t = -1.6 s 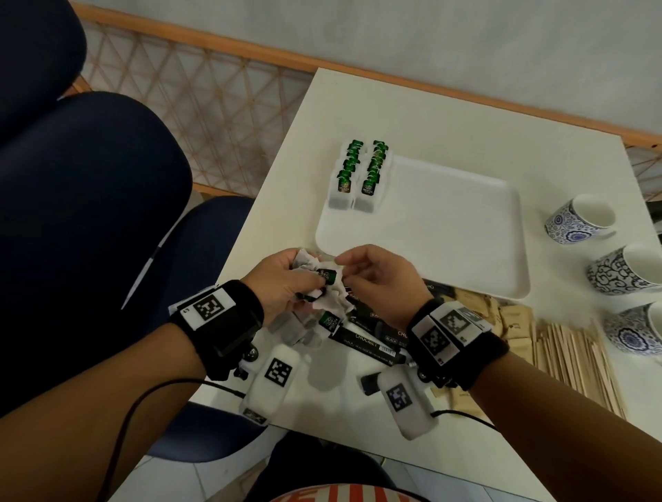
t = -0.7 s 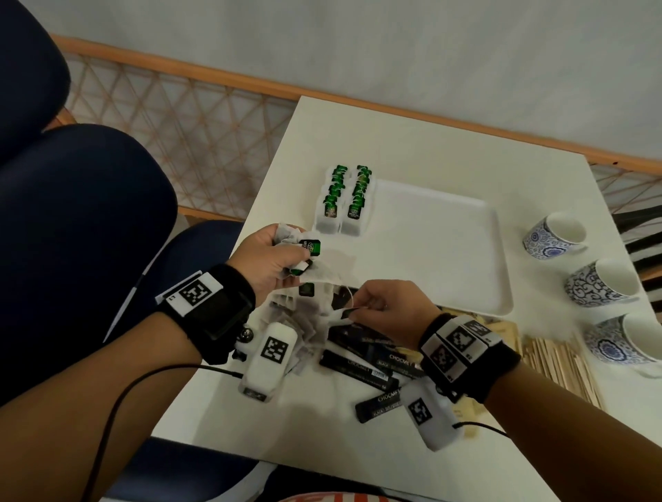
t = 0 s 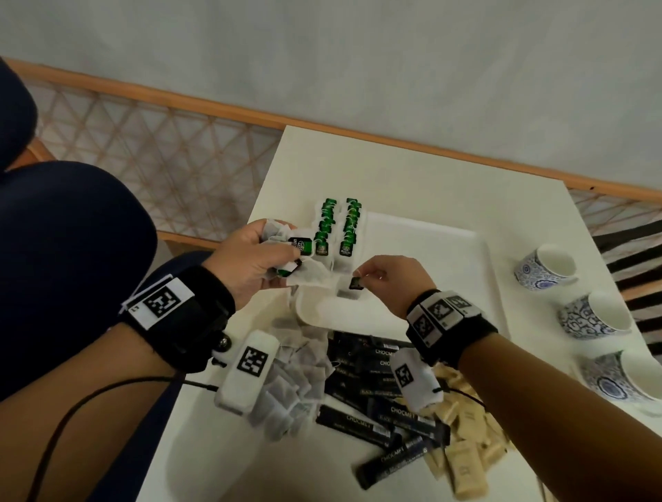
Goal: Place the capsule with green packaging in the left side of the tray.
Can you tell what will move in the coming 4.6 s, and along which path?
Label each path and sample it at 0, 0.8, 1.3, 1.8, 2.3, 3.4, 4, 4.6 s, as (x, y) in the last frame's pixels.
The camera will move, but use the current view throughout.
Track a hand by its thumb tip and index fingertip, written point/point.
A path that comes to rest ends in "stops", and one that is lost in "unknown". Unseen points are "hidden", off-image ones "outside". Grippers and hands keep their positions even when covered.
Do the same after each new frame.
bunch of green-tagged tea bags: (286, 252) (277, 226) (308, 224) (285, 225) (293, 230) (300, 232) (287, 241) (283, 242)
white tea bag with green tag: (350, 285) (320, 261) (319, 270) (318, 264) hidden hidden hidden hidden
white tea bag with green tag: hidden hidden hidden (353, 269) (368, 261) (346, 255) (343, 264) hidden
white tea bag with green tag: (312, 273) (301, 241) (332, 240) (310, 238) (316, 245) (321, 248) (328, 249) (330, 263)
left hand: (299, 253)/(294, 240) (287, 227)/(286, 212) (318, 225)/(317, 211) (295, 223)/(294, 207) (303, 230)/(302, 217) (308, 234)/(306, 221) (299, 242)/(294, 232) (293, 242)/(289, 235)
right hand: (360, 275)/(355, 275) (325, 247)/(319, 245) (317, 255)/(316, 254) (360, 261)/(349, 253) (380, 249)/(360, 251) (347, 246)/(341, 234) (343, 246)/(331, 242) (338, 248)/(326, 250)

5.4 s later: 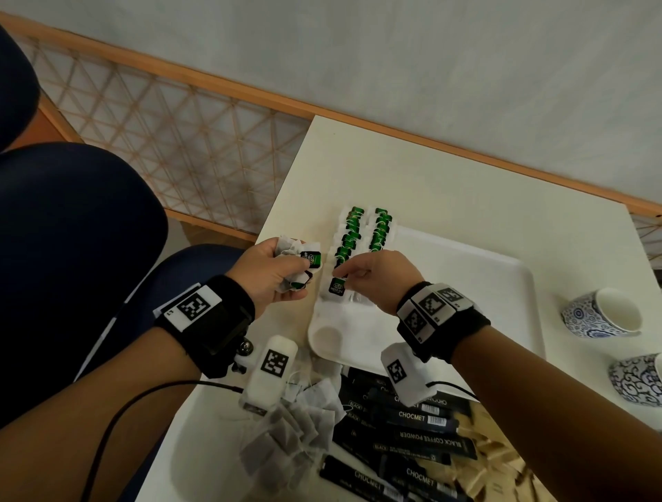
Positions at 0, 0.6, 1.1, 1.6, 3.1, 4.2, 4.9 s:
bunch of green-tagged tea bags: (299, 262) (308, 264) (312, 274) (308, 270) (293, 276) (317, 289) hidden
white tea bag with green tag: hidden (324, 262) (364, 269) (366, 297) hidden hidden hidden
white tea bag with green tag: hidden hidden hidden hidden hidden (345, 275) (369, 301)
left hand: (310, 260)/(307, 253) (320, 265)/(321, 250) (324, 271)/(323, 266) (320, 259)/(319, 256) (286, 274)/(297, 249) (328, 270)/(335, 258) (328, 273)/(335, 253)
right hand: (347, 277)/(333, 271) (346, 254)/(337, 252) (378, 266)/(367, 256) (369, 294)/(364, 291) (350, 293)/(341, 288) (359, 269)/(351, 263) (374, 294)/(370, 287)

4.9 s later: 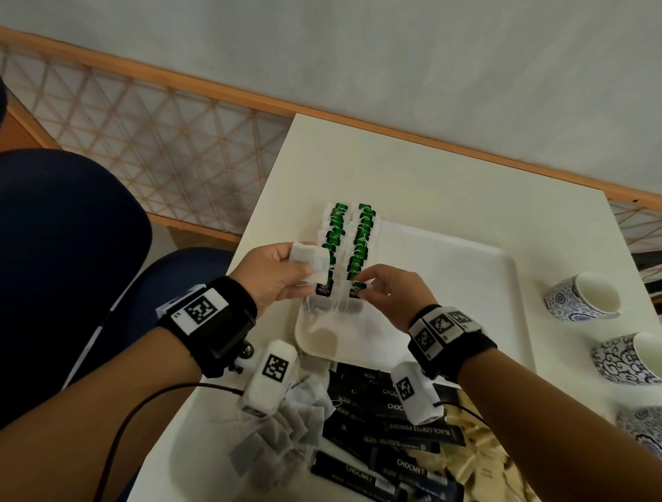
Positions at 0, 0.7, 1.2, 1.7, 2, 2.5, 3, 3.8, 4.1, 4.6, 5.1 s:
white tea bag with green tag: (309, 263) (332, 281) (327, 288) (322, 298) stops
small bunch of white tea bags: hidden hidden hidden hidden hidden hidden (282, 387) (286, 387) (268, 364) (297, 382) (307, 362)
left hand: (311, 269)/(318, 249) (306, 293)/(336, 278) (321, 289)/(325, 291) (321, 307)/(297, 288) (326, 318)/(301, 283) (319, 318)/(297, 295) (284, 482)/(261, 365) (274, 375)/(292, 361) (275, 360)/(275, 356) (297, 345)/(315, 344) (314, 359)/(321, 338)
right hand: (359, 289)/(356, 282) (342, 268)/(331, 264) (335, 274)/(327, 270) (325, 282)/(317, 281) (341, 309)/(345, 311) (336, 336)/(324, 336) (305, 420)/(307, 370) (304, 418)/(302, 406) (313, 410)/(306, 409) (310, 378)/(313, 371) (329, 342)/(334, 344)

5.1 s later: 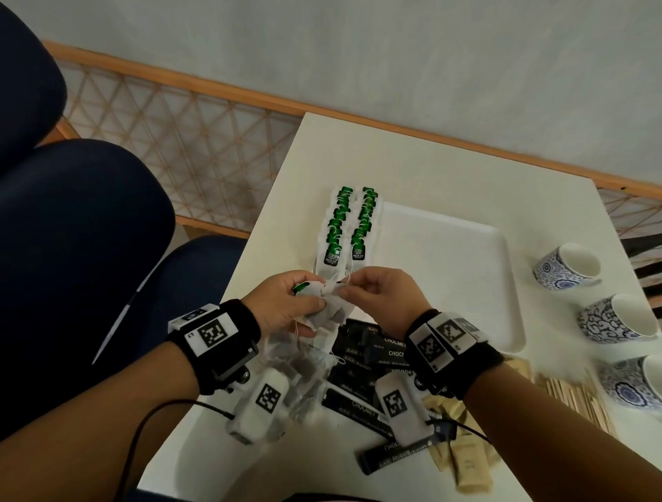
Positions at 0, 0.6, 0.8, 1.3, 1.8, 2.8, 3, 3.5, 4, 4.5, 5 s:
small bunch of white tea bags: (319, 303) (303, 267) (307, 263) (302, 268) (305, 269) (315, 262) (320, 261) (323, 258) (310, 252) (291, 239) (296, 233)
white tea bag with green tag: (337, 285) (365, 271) (363, 266) (363, 270) (370, 279) (360, 265) (359, 264) hidden hidden hidden hidden
white tea bag with green tag: hidden hidden hidden hidden hidden hidden hidden (337, 272) (342, 264) (325, 270) (324, 265)
left hand: (325, 304)/(330, 287) (309, 273)/(313, 257) (313, 269)/(315, 253) (306, 273)/(311, 258) (310, 276)/(314, 259) (315, 269)/(322, 253) (321, 269)/(326, 253) (333, 269)/(332, 258) (314, 262)/(319, 254) (292, 243)/(296, 240) (296, 242)/(299, 233)
right hand: (337, 287)/(342, 288) (378, 264)/(361, 260) (378, 249)/(363, 252) (367, 270)/(376, 252) (371, 282)/(381, 252) (364, 257)/(363, 254) (364, 253)/(363, 246) (341, 263)/(331, 254) (353, 256)/(335, 251) (337, 261)/(326, 262) (330, 257)/(321, 255)

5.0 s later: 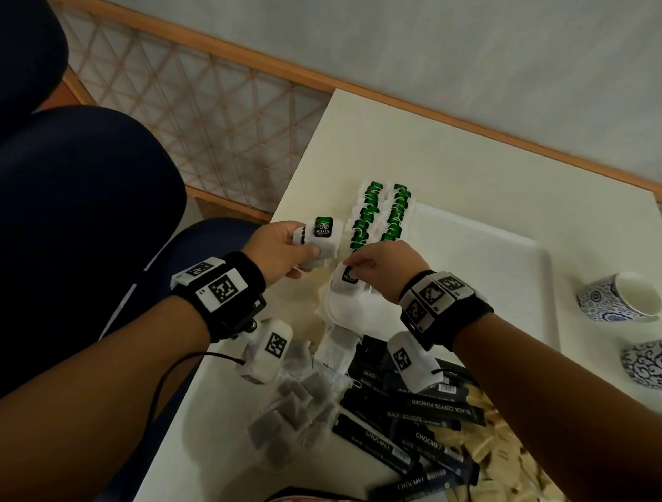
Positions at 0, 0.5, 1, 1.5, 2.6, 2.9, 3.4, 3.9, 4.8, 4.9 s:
small bunch of white tea bags: (319, 239) (343, 265) hidden hidden hidden hidden hidden hidden hidden hidden
white tea bag with green tag: hidden (360, 261) (385, 288) (383, 283) (381, 278) stops
white tea bag with green tag: hidden hidden (345, 256) (346, 263) (348, 279) stops
handful of white tea bags: hidden hidden hidden hidden hidden hidden hidden (303, 362) (293, 357) (290, 349)
left hand: (318, 248)/(322, 239) (349, 274)/(354, 265) (337, 251)/(343, 257) (336, 265)/(348, 254) (352, 304)/(329, 246) (354, 297)/(336, 244) (352, 293)/(340, 241) (296, 373)/(294, 369) (294, 353)/(293, 352) (293, 333)/(293, 333)
right hand: (354, 267)/(343, 262) (363, 254)/(360, 246) (391, 282)/(387, 281) (389, 270)/(383, 268) (376, 300)/(407, 272) (378, 298)/(402, 258) (376, 290)/(393, 261) (352, 356)/(345, 340) (350, 338)/(345, 324) (355, 334)/(344, 317)

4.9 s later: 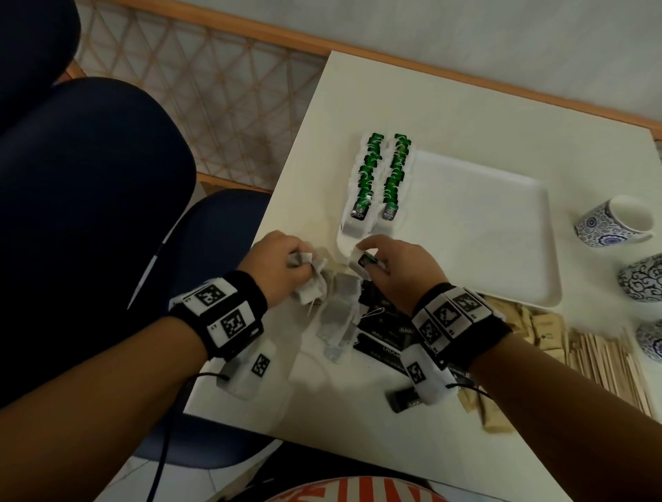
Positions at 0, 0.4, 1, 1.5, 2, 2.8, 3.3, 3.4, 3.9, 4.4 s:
handful of white tea bags: (309, 276) (324, 276) (324, 285) (331, 257) (346, 242) (335, 226) (329, 208) (332, 209) (350, 221) (314, 199)
white tea bag with green tag: hidden hidden (335, 308) (355, 267) (378, 254) (389, 233) (386, 229) (386, 225) (392, 221) hidden
white tea bag with green tag: hidden hidden hidden hidden hidden (355, 216) (344, 195) (349, 196) (371, 211) (363, 227)
left hand: (311, 262)/(311, 261) (314, 266)/(326, 253) (325, 291)/(323, 276) (343, 250)/(349, 246) (365, 241)/(363, 232) (350, 225)/(348, 219) (339, 203)/(339, 196) (343, 205)/(343, 198) (367, 222)/(365, 214) (322, 192)/(320, 184)
right hand: (367, 259)/(356, 247) (343, 302)/(334, 301) (346, 303)/(338, 295) (367, 264)/(359, 261) (377, 252)/(372, 236) (395, 233)/(380, 223) (395, 220)/(385, 216) (395, 216)/(386, 213) (377, 192)/(372, 192) (368, 218)/(359, 216)

